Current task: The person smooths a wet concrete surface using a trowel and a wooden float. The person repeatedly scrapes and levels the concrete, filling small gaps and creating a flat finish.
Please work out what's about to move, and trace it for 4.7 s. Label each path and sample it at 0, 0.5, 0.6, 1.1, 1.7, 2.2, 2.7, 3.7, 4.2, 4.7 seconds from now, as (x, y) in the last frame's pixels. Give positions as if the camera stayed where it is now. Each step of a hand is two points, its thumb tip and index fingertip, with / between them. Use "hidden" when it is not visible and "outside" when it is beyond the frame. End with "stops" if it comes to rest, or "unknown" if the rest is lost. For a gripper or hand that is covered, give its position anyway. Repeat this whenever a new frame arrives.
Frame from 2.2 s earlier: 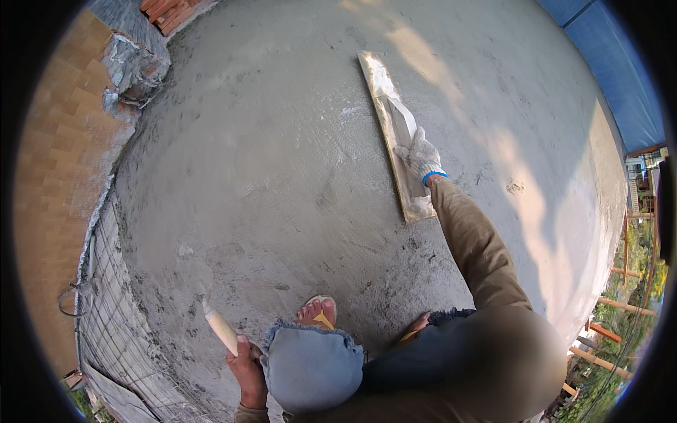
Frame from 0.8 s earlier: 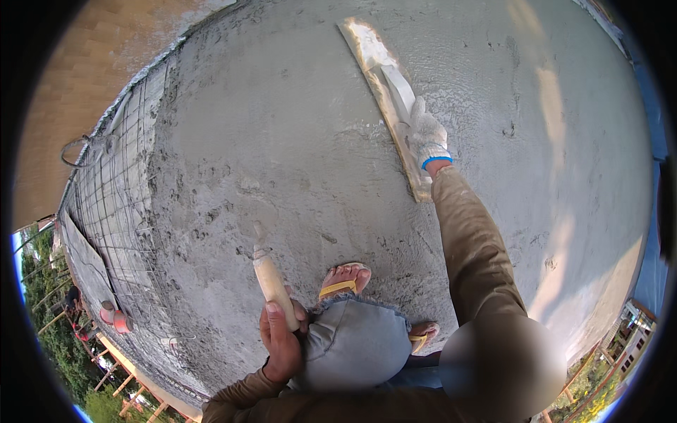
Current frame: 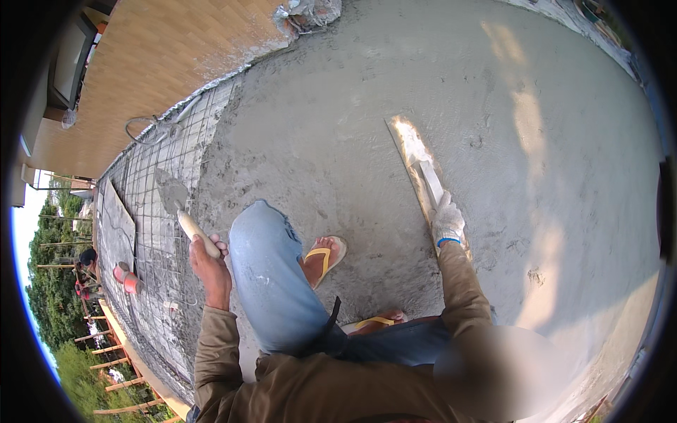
steel trowel with wooden handle: (182, 214) (251, 137) (280, 119) (354, 53) (260, 86) (341, 42) (294, 71) (236, 97) (214, 126) (354, 75)
long wooden float: (427, 187) (434, 187) (429, 186) (450, 189) (459, 198) (451, 195) (454, 198) (467, 198) (464, 197) (457, 191)
left hand: (198, 233)/(209, 232) (254, 147)/(254, 154) (283, 128)/(283, 134) (349, 58)/(352, 68) (258, 93)/(264, 97) (338, 44)/(343, 52) (284, 78)/(289, 81) (233, 101)/(240, 104) (215, 130)/(220, 131) (338, 80)/(346, 83)
right hand: (435, 210)/(448, 194) (439, 215)/(455, 199) (440, 215)/(457, 200) (447, 226)/(476, 213) (452, 231)/(484, 224) (447, 231)/(480, 224) (447, 231)/(481, 225) (456, 236)/(490, 225) (456, 236)/(487, 225) (451, 231)/(483, 221)

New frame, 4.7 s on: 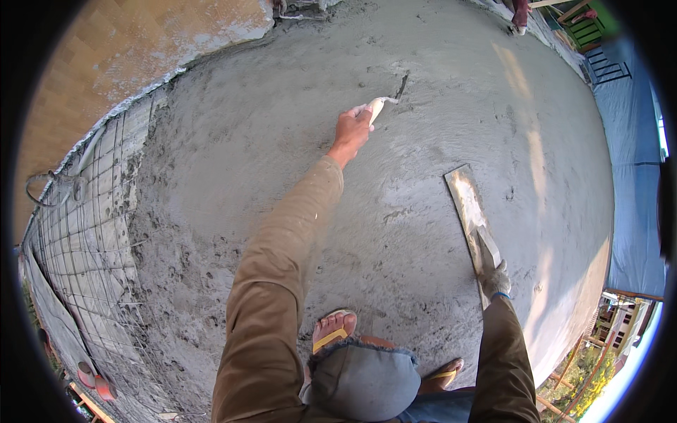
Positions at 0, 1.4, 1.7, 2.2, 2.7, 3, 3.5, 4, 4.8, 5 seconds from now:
steel trowel with wooden handle: (385, 100) (216, 245) (219, 236) (229, 238) (181, 286) (189, 298) (330, 300) (163, 298) (187, 333) (210, 279)
long wooden float: (477, 233) (427, 139) (325, 145) (437, 166) (370, 152) (257, 216) (409, 187) (408, 185) (411, 187) (411, 181)
left hand: (362, 106)/(363, 108) (199, 280)/(206, 268) (206, 275)/(211, 260) (208, 277)/(215, 261) (181, 318)/(193, 311) (198, 330)/(209, 326) (313, 327)/(310, 315) (175, 319)/(184, 317) (194, 355)/(205, 361) (206, 308)/(213, 316)
right hand: (481, 276)/(506, 261) (424, 147)/(443, 140) (344, 165)/(350, 151) (441, 182)/(458, 174) (371, 175)/(395, 155) (279, 227)/(282, 212) (411, 215)/(434, 197) (414, 212)/(437, 197) (415, 211)/(436, 199) (417, 209)/(438, 194)

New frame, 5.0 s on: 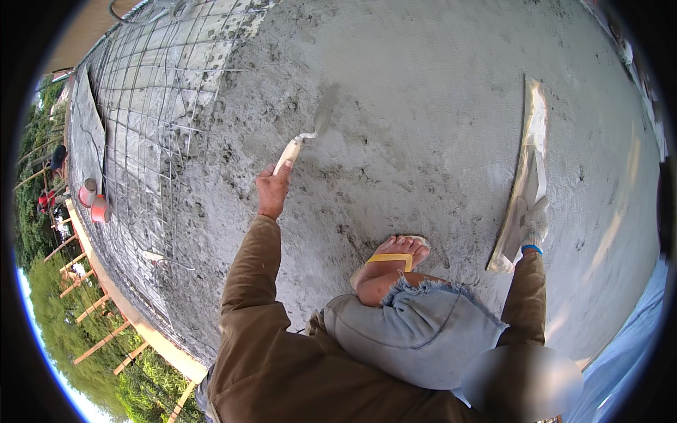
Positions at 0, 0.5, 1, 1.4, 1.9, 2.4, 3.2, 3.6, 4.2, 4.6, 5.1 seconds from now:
steel trowel with wooden handle: (304, 137) (241, 116) (241, 71) (367, 95) (462, 114) (442, 143) (569, 181) (570, 182) (573, 184) (576, 175) (398, 11)
long wooden float: (528, 172) (526, 174) (522, 174) (518, 169) (537, 211) (538, 259) (514, 283) stops
left hand: (281, 164)/(281, 176) (240, 143)/(246, 156) (240, 73)/(236, 92) (347, 121)/(343, 123) (432, 150)/(432, 135) (435, 192)/(430, 173) (564, 177)/(554, 172) (567, 177)/(564, 182) (570, 179)/(567, 182) (573, 176)/(565, 183) (409, 24)/(411, 30)
right hand: (519, 197)/(539, 199) (518, 199)/(537, 200) (512, 195)/(531, 194) (514, 195)/(528, 194) (528, 230)/(537, 235) (533, 257)/(537, 273) (500, 293)/(506, 304) stops

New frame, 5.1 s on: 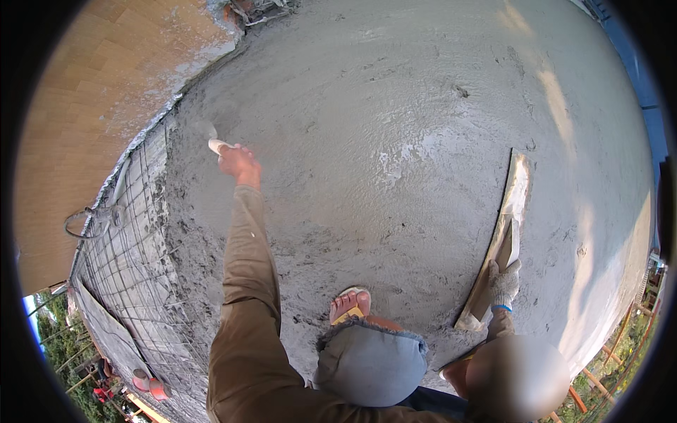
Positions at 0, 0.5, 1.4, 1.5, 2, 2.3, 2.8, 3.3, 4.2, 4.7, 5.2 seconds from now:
steel trowel with wooden handle: (215, 143) (258, 199) (259, 228) (266, 240) (262, 250) (259, 252) (221, 245) (245, 224) (364, 90) (462, 163) (499, 280)
long wooden float: (505, 241) (501, 223) (457, 149) (506, 173) (525, 185) (420, 107) (310, 214) (479, 205) (418, 189) (514, 292) (488, 389)
left hand: (227, 146)/(236, 144) (249, 222)/(260, 224) (248, 257)/(260, 262) (251, 267)/(263, 272) (254, 275)/(265, 273) (254, 277)/(267, 277) (218, 279)/(233, 278) (236, 255)/(252, 260) (318, 135)/(340, 134) (416, 219)/(406, 195) (487, 330)/(469, 303)
right hand: (494, 263)/(518, 261) (494, 234)/(525, 228) (469, 165)/(483, 148) (508, 181)/(528, 174) (523, 182)/(538, 183) (412, 113)/(435, 91) (321, 217)/(310, 200) (476, 224)/(504, 212) (417, 214)/(436, 197) (512, 314)/(524, 307) (481, 393)/(482, 401)

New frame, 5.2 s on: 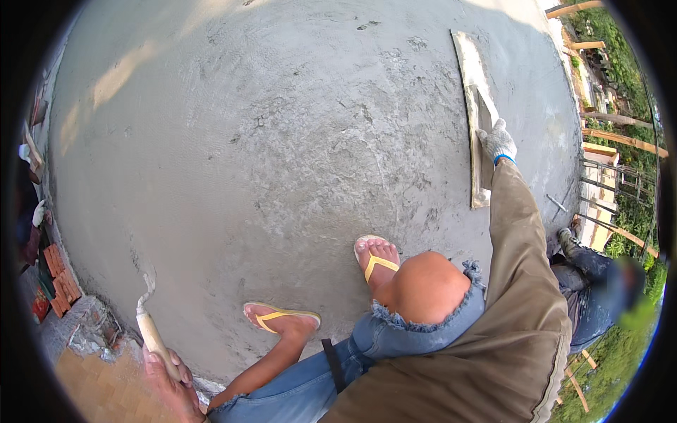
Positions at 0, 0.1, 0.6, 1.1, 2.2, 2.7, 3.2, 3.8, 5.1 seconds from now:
steel trowel with wooden handle: (142, 306) (146, 305) (142, 288) (147, 293) (160, 315) (194, 282) (194, 258) (190, 267) (195, 270)
long wooden float: (479, 116) (492, 123) (334, 79) (306, 163) (216, 93) (334, 138) (484, 189) (495, 202) (468, 103)
left hand: (147, 353)/(153, 339) (149, 349)/(157, 340) (144, 333)/(149, 317) (152, 335)/(155, 318) (168, 356)/(167, 340) (192, 322)/(197, 319) (188, 293)/(194, 296) (184, 301)/(189, 303) (199, 315)/(195, 306)
right hand: (480, 130)/(498, 126) (493, 135)/(508, 136) (338, 83)/(357, 67) (326, 165)/(317, 152) (225, 93)/(229, 72) (339, 143)/(337, 125) (481, 197)/(495, 203) (494, 198)/(504, 210) (468, 99)/(485, 102)

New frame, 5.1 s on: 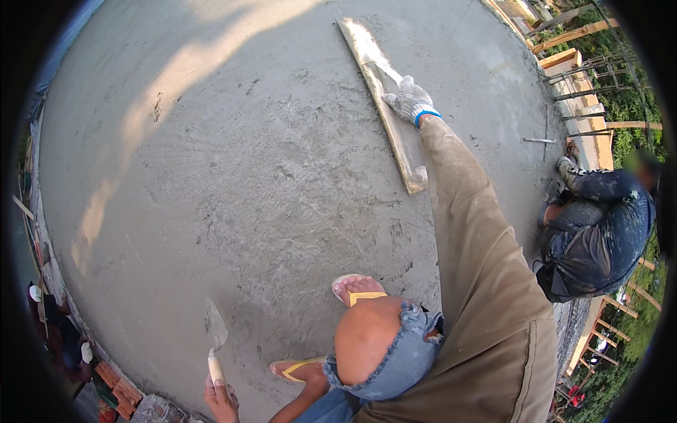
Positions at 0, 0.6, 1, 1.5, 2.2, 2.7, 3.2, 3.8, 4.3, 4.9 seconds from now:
steel trowel with wooden handle: (214, 352) (210, 341) (222, 343) (219, 348) (221, 346) (226, 356) (228, 378) (168, 405) (194, 394) (231, 415)
long wooden float: (388, 98) (321, 170) (463, 192) (477, 193) (477, 208) (370, 78) (195, 161) (287, 265) (308, 258) (297, 250)
left hand: (228, 385)/(225, 378) (209, 369)/(210, 358) (225, 373)/(229, 375) (220, 374)/(227, 381) (226, 374)/(227, 369) (233, 388)/(231, 376) (242, 412)/(233, 400) outside/(181, 411) (194, 402)/(206, 397) outside
right hand: (385, 96)/(406, 87) (332, 170)/(333, 159) (461, 199)/(478, 199) (473, 191)/(491, 195) (476, 206)/(492, 211) (360, 76)/(385, 68) (192, 160)/(191, 137) (307, 251)/(289, 241) (301, 249)/(296, 237) (319, 237)/(303, 225)

